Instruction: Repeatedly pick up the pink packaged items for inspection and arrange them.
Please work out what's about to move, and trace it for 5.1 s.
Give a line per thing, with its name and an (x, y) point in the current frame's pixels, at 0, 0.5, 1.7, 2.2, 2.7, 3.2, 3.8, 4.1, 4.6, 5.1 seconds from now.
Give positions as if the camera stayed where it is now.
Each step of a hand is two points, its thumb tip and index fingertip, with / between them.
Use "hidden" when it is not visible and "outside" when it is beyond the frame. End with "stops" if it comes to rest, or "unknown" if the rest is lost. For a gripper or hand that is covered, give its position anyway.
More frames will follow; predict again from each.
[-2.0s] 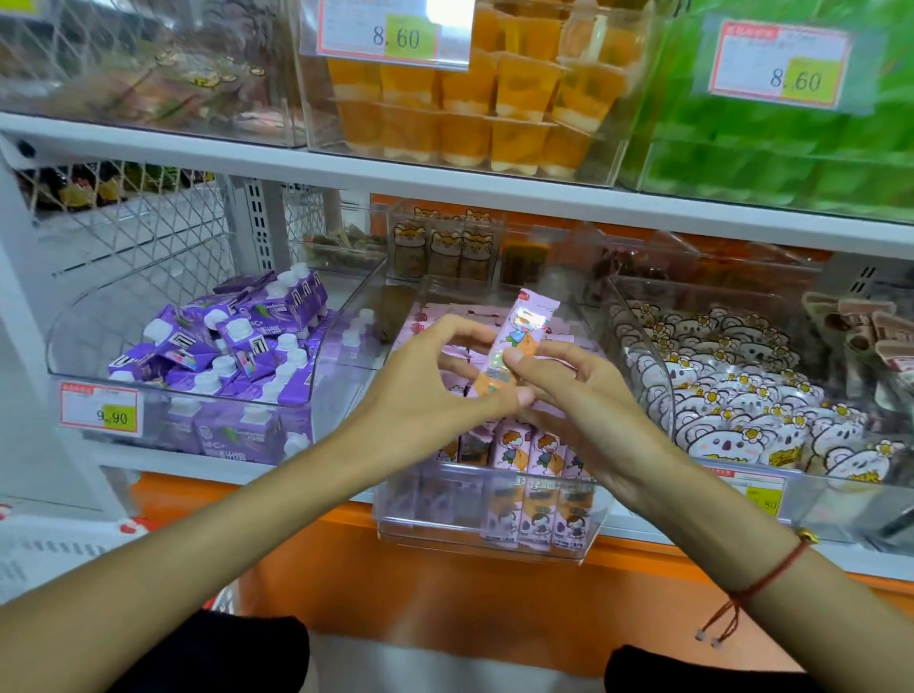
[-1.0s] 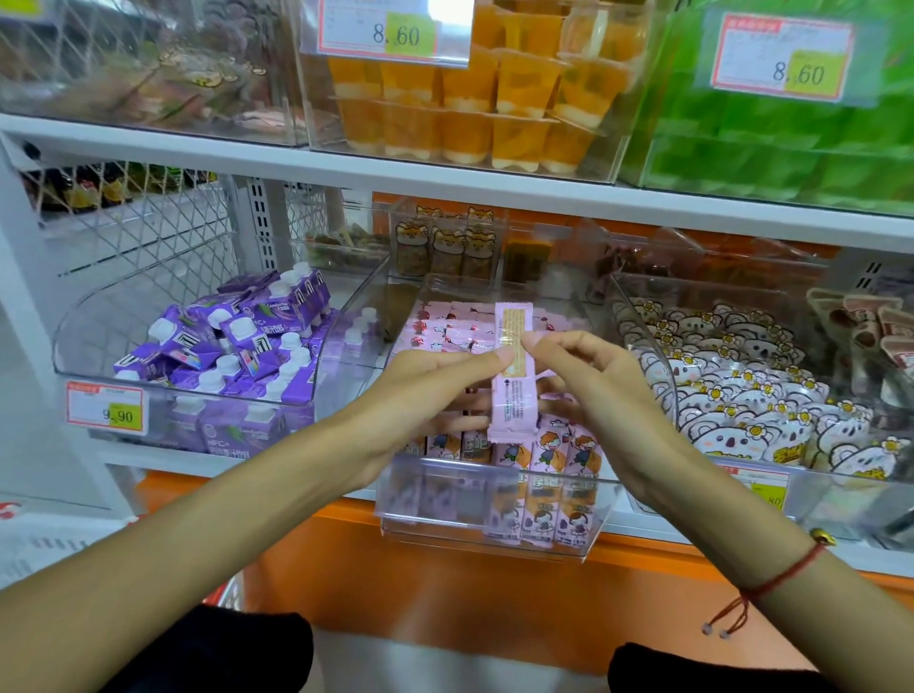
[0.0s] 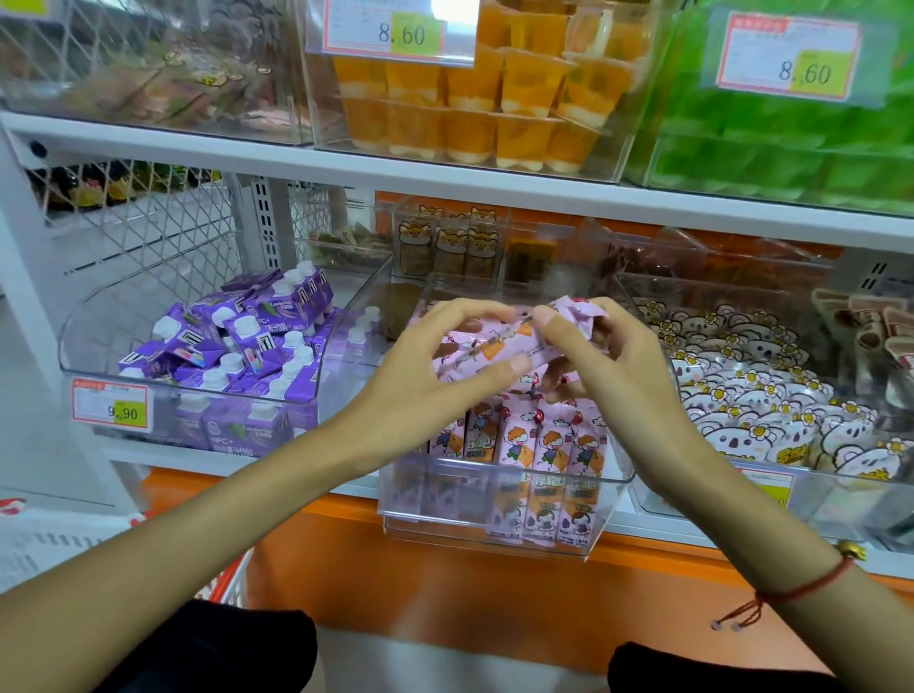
pink cartoon snack packet: hidden hidden hidden hidden (514, 294) (476, 304) (529, 324) (542, 319) (525, 326) (527, 337)
left hand: (524, 359)/(522, 314) (490, 393)/(494, 337) (479, 355)/(480, 331) (501, 302)/(512, 294) (514, 277)/(512, 279) (459, 246)/(464, 245) (517, 377)/(524, 317) (537, 366)/(524, 306) (537, 350)/(528, 315) (526, 336)/(534, 316)
right hand: (538, 309)/(538, 323) (529, 334)/(542, 287) (549, 372)/(539, 330) (599, 366)/(597, 340) (601, 376)/(595, 343) (576, 341)/(571, 323) (511, 337)/(499, 334) (521, 332)/(513, 329) (522, 327)/(520, 312) (534, 321)/(523, 320)

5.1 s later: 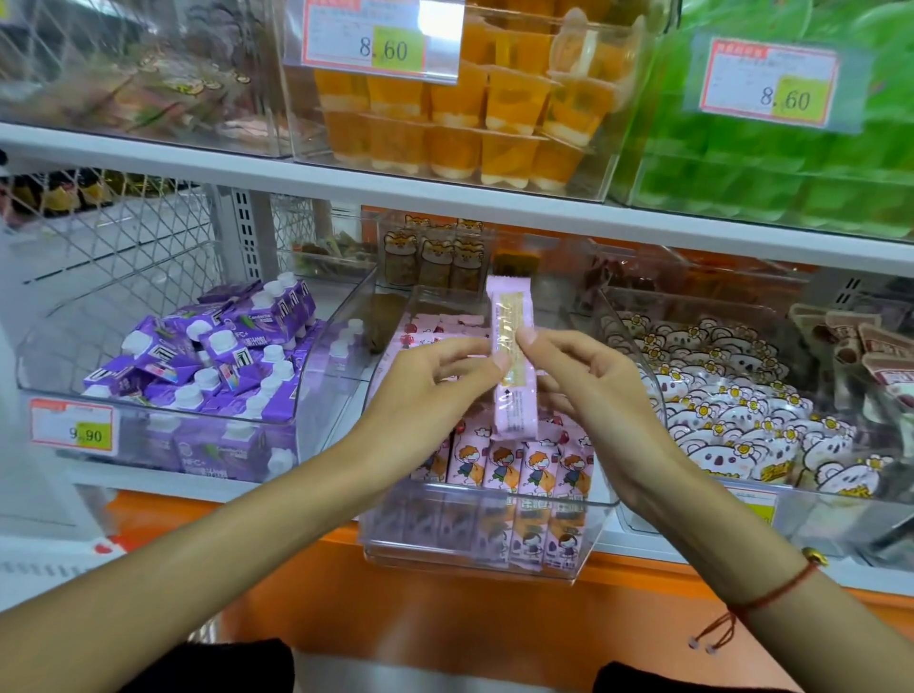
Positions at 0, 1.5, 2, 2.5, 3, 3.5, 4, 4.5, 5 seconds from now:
pink cartoon snack packet: (513, 357) (502, 310) (491, 301) (497, 304) hidden hidden hidden hidden hidden
pink cartoon snack packet: hidden hidden hidden hidden hidden (497, 291) (487, 377) (485, 351) (497, 354)
left hand: (511, 357)/(520, 336) (468, 339)/(468, 291) (492, 300)/(478, 279) (496, 299)/(491, 271) (506, 329)/(501, 321) (487, 247)/(480, 261) (457, 326)/(469, 308) (495, 372)/(472, 331) (504, 374)/(498, 334)
right hand: (520, 341)/(509, 339) (523, 346)/(557, 300) (480, 443)/(478, 377) (484, 430)/(474, 379) (585, 391)/(584, 356) (585, 376)/(592, 336) (481, 357)/(471, 348) (496, 349)/(479, 346) (493, 361)/(505, 336)

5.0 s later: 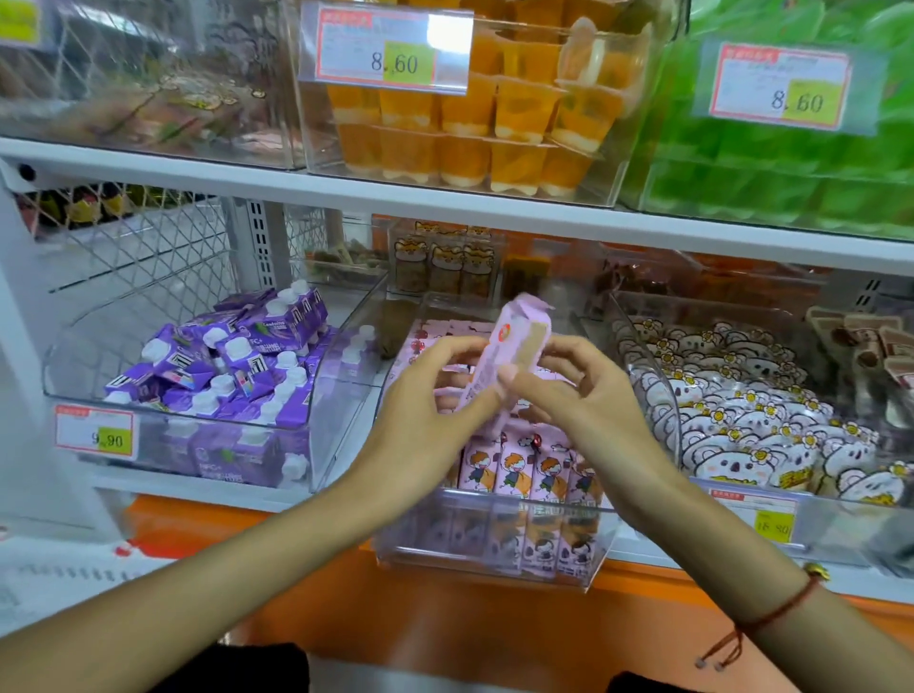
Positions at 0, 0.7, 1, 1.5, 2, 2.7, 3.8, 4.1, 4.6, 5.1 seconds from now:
pink cartoon snack packet: (507, 360) (508, 353) (507, 362) (485, 348) (506, 330) (497, 323) hidden hidden hidden hidden
pink cartoon snack packet: hidden hidden hidden hidden hidden hidden (511, 338) (501, 316) (487, 390) (520, 372)
left hand: (514, 380)/(508, 341) (492, 382)/(510, 335) (494, 392)/(507, 341) (493, 359)/(449, 309) (469, 356)/(472, 308) (494, 319)/(505, 292) (515, 319)/(507, 319) (490, 274)/(488, 277) (471, 325)/(478, 316) (526, 421)/(511, 362)
right hand: (504, 367)/(515, 342) (508, 380)/(510, 331) (500, 392)/(506, 338) (503, 384)/(518, 341) (545, 340)/(550, 329) (479, 446)/(474, 399) (485, 447)/(477, 394) (485, 445)/(479, 392) (496, 386)/(493, 348) (514, 366)/(507, 362)

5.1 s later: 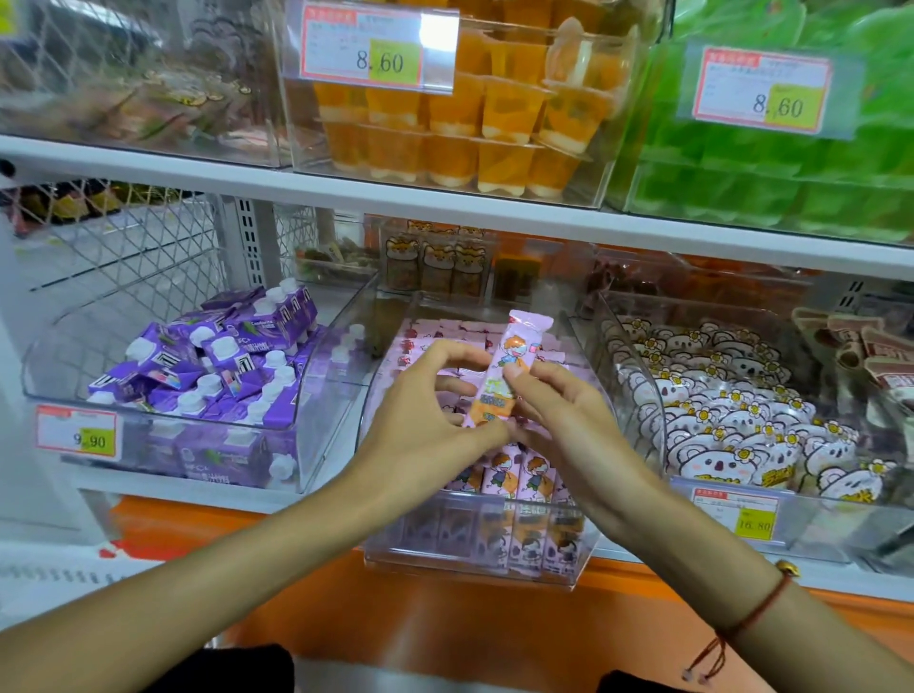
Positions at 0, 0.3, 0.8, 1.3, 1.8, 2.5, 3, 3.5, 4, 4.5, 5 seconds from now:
pink cartoon snack packet: (507, 372) (512, 356) (513, 362) (516, 409) (495, 362) (515, 342) (471, 303) (496, 329) hidden hidden hidden
left hand: (513, 421)/(498, 361) (501, 379)/(499, 337) (517, 398)/(506, 350) (508, 389)/(525, 407) (489, 396)/(495, 341) (502, 380)/(490, 321) (471, 312)/(452, 281) (504, 324)/(507, 292) (506, 347)/(508, 341) (503, 343)/(498, 348) (465, 279)/(475, 280)
right hand: (501, 366)/(495, 362) (529, 347)/(505, 339) (503, 365)/(522, 349) (516, 355)/(512, 362) (507, 385)/(506, 346) (554, 335)/(558, 321) (467, 444)/(471, 383) (472, 440)/(463, 389) (484, 432)/(469, 386) (495, 424)/(490, 405) (507, 378)/(516, 337)

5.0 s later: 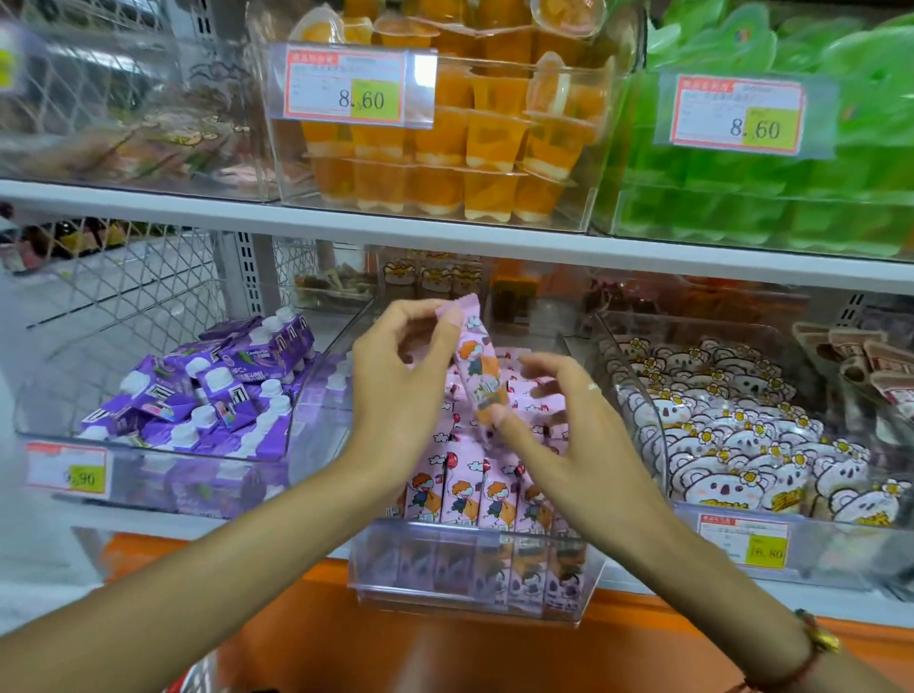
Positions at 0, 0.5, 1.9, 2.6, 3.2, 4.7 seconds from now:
pink cartoon snack packet: (478, 366) (505, 384) (498, 374) (469, 378) (473, 345) hidden
left hand: (453, 307)/(462, 307) (506, 444)/(490, 381) (490, 414)/(497, 364) (484, 379)/(430, 312) (457, 350)/(434, 333) (506, 400)/(500, 397)
right hand: (497, 406)/(507, 363) (492, 395)/(482, 385) (496, 405)/(492, 356) (489, 406)/(501, 365) (507, 386)/(542, 327) (482, 427)/(486, 406)

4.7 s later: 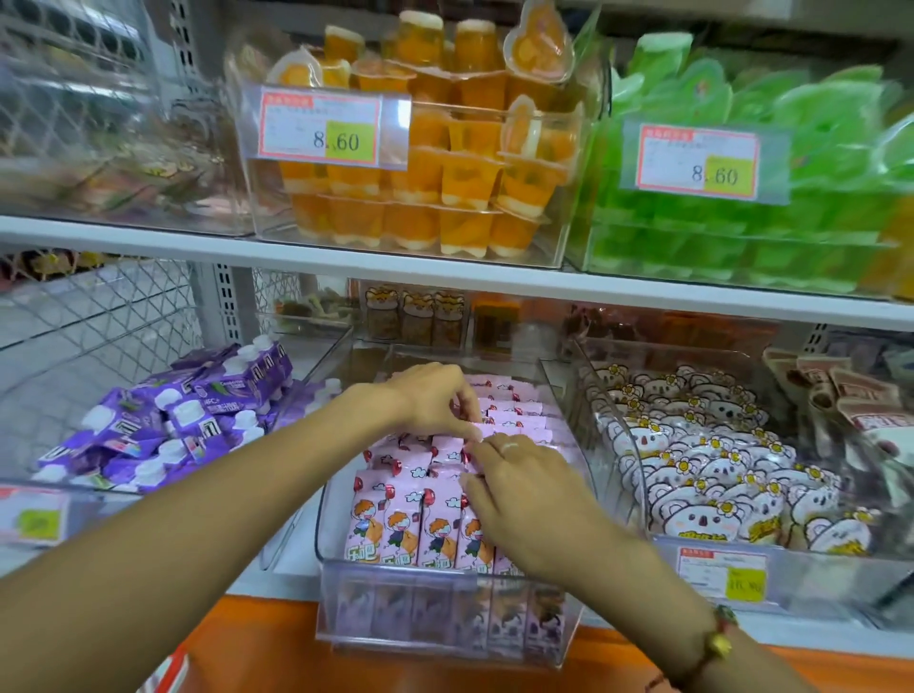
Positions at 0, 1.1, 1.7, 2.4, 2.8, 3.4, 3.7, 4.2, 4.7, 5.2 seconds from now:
pink cartoon snack packet: hidden (467, 417) (463, 408) (474, 445) (464, 408) (472, 390) (438, 358) (454, 396) (479, 437) hidden
left hand: (486, 431)/(480, 427) (441, 432)/(440, 387) (446, 434)/(456, 395) (463, 421)/(487, 439) (455, 437)/(463, 385) (453, 416)/(440, 353) (415, 378)/(411, 329) (463, 400)/(467, 364) (486, 432)/(473, 437) (484, 452)/(480, 435)
right hand: (460, 460)/(465, 437) (473, 402)/(457, 405) (480, 397)/(464, 372) (472, 399)/(476, 411) (453, 446)/(461, 394) (499, 394)/(499, 377) (483, 412)/(501, 373) (457, 479)/(453, 444) (508, 433)/(476, 405) (463, 504)/(457, 453)

